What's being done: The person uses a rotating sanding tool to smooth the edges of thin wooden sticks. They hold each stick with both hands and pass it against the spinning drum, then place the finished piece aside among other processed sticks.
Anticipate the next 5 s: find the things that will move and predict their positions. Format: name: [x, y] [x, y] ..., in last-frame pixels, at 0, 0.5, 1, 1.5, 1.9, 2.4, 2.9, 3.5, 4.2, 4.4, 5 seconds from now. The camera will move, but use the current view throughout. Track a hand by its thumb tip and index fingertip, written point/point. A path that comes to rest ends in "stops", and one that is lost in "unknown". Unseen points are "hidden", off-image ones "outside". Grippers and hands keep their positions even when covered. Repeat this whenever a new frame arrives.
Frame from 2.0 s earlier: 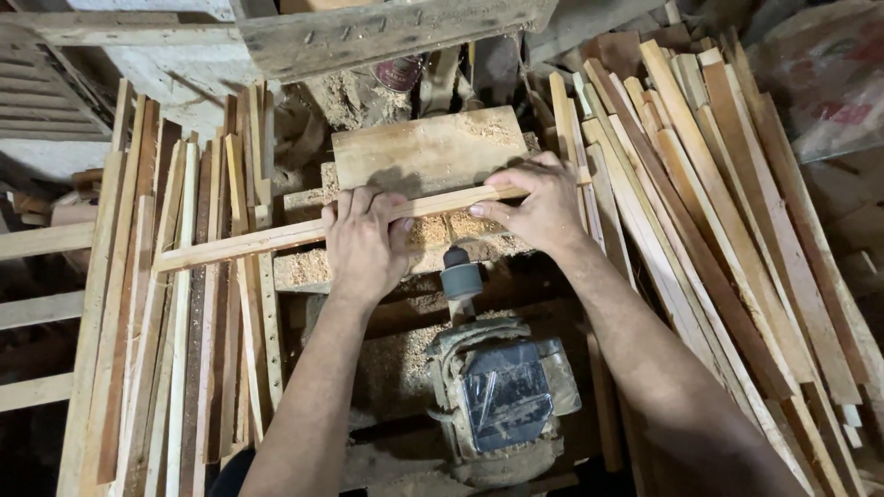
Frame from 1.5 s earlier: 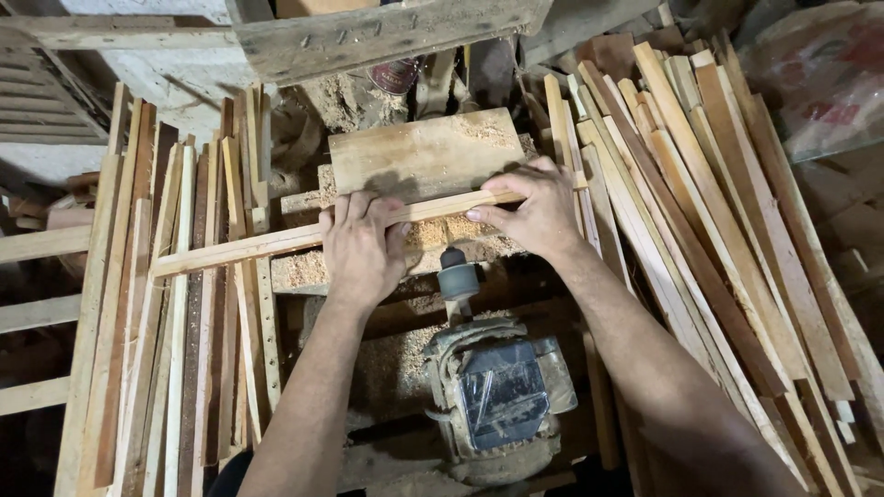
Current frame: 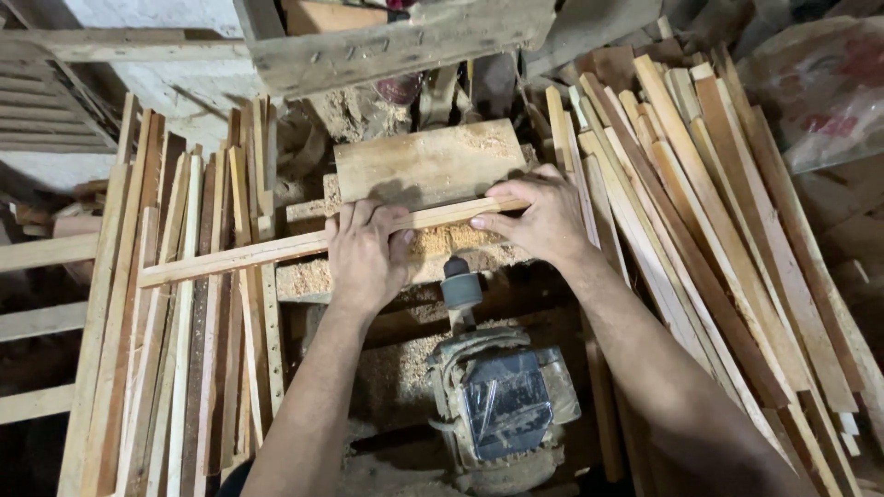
tan wooden stick: [354, 235] [337, 232] [333, 236] [325, 234] [315, 233] [311, 240] [302, 238] [292, 242] [291, 244] [277, 240] [274, 246]

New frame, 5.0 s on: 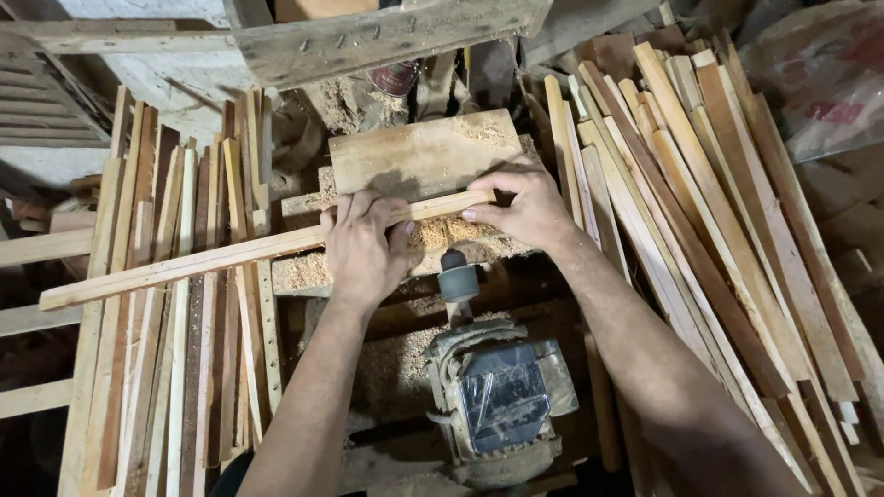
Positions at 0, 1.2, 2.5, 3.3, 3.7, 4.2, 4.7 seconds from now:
tan wooden stick: [269, 246] [246, 251] [247, 253] [220, 251] stops
right hand: [467, 219]/[473, 191] [463, 219]/[464, 192] [466, 221]/[467, 197] [457, 219]/[455, 199] stops

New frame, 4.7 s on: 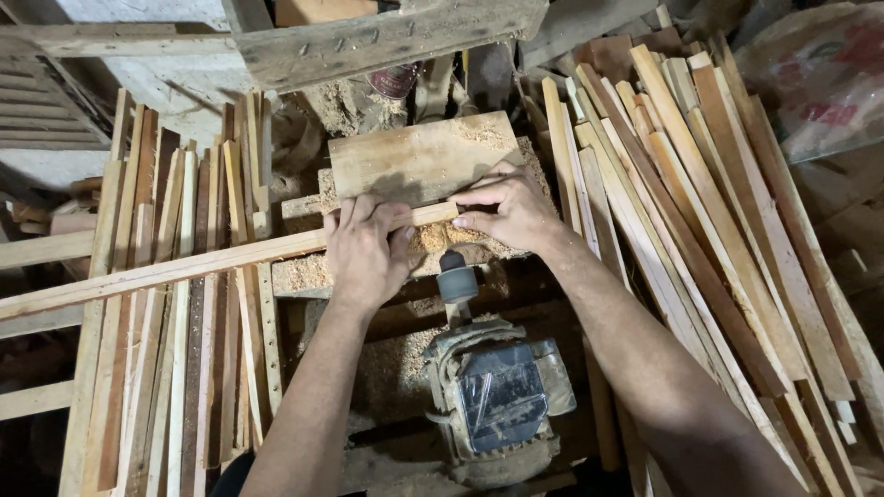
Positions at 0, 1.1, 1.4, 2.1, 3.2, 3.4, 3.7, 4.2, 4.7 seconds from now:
tan wooden stick: [221, 258] [296, 293] [290, 305] [96, 338] [113, 347] [63, 365] stops
pale wooden stick: [612, 269] [612, 269] [612, 269] hidden hidden hidden hidden [602, 351] [599, 270]
left hand: [407, 233]/[403, 218] [304, 311]/[278, 304] [266, 364]/[249, 343] [48, 476]/[27, 475] [149, 390]/[93, 389] [139, 375]/[112, 358] [318, 312]/[296, 269] [554, 290]/[538, 261] [604, 303]/[584, 278]
right hand: [462, 221]/[458, 201] [388, 202]/[399, 218] [351, 211]/[391, 222] [18, 373]/[84, 324] [66, 371]/[65, 356] [110, 329]/[102, 333] [331, 269]/[325, 248] [564, 282]/[582, 273] [629, 212]/[624, 210]

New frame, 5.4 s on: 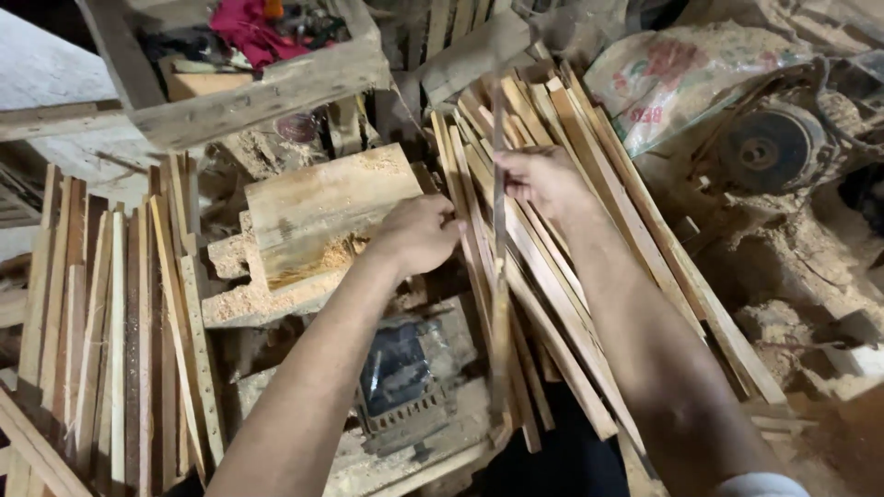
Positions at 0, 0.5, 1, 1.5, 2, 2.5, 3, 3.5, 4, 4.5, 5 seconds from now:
pale wooden stick: [499, 248] [449, 185] [452, 66] [347, 217] [394, 208] [420, 200] [424, 197] [422, 191] [425, 190] stops
left hand: [470, 229]/[455, 219] [438, 239]/[438, 223] [372, 202]/[369, 179] [314, 261]/[314, 252] [294, 255]/[285, 237] [328, 251]/[320, 235] [333, 248]/[327, 230] [333, 247]/[328, 230] [337, 247]/[330, 229] stops
right hand: [495, 161]/[503, 164] [500, 123]/[502, 134] [469, 60]/[472, 34] [376, 225]/[355, 194] [411, 224]/[391, 204] [373, 234]/[369, 208] [379, 231]/[373, 209] [373, 230]/[373, 211] [379, 230]/[379, 211] stops

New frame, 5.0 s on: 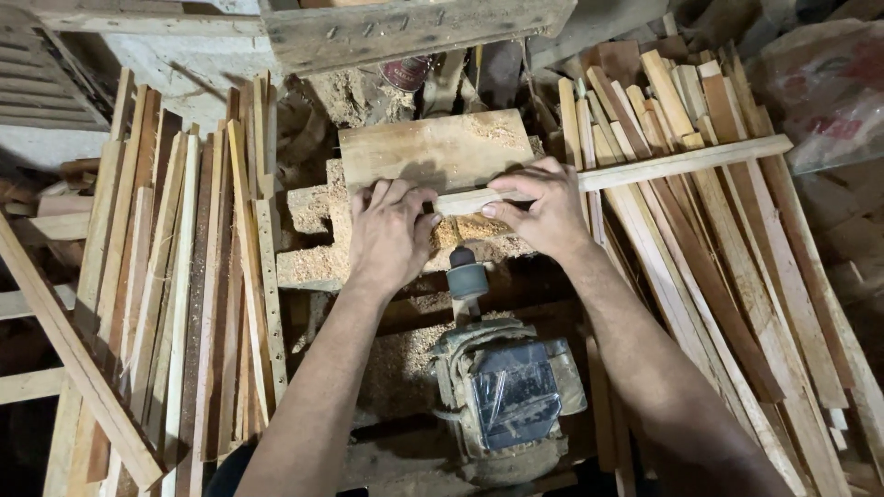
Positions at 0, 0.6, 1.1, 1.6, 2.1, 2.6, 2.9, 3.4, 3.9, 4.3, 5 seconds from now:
pale wooden stick: [583, 179] [576, 177] [575, 180] [571, 184] [564, 183] [561, 184] [559, 185] [556, 185] [550, 186] [548, 186] [537, 180]
left hand: [433, 220]/[431, 202] [421, 222]/[418, 200] [423, 223]/[420, 200] [424, 224]/[420, 204] [414, 220]/[411, 197] [417, 221]/[408, 201] [419, 223]/[408, 203] [417, 224]/[409, 207] [407, 225]/[401, 204] [405, 222]/[400, 205] [399, 219]/[394, 203]

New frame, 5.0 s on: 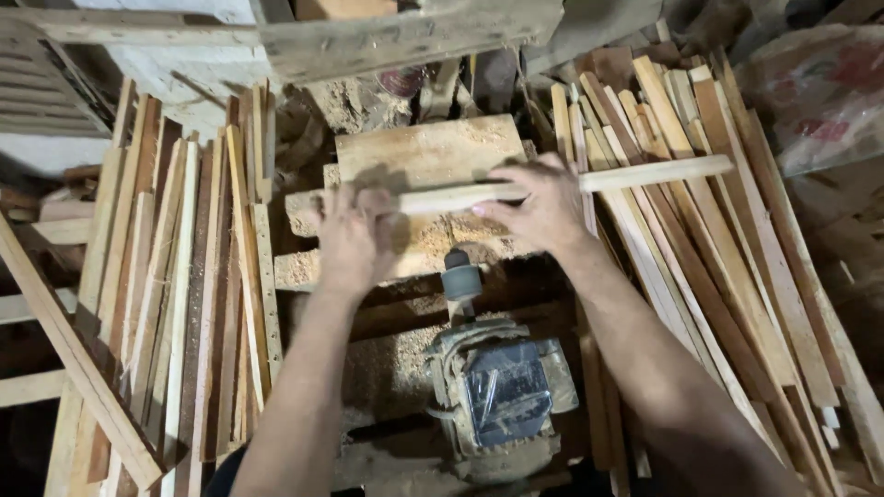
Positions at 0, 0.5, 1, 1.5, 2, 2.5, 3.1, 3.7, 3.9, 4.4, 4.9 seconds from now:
pale wooden stick: [532, 188] [525, 192] [524, 195] [515, 189] [513, 194] [514, 198] [500, 200] [499, 199] [500, 203] [484, 200] [480, 204]

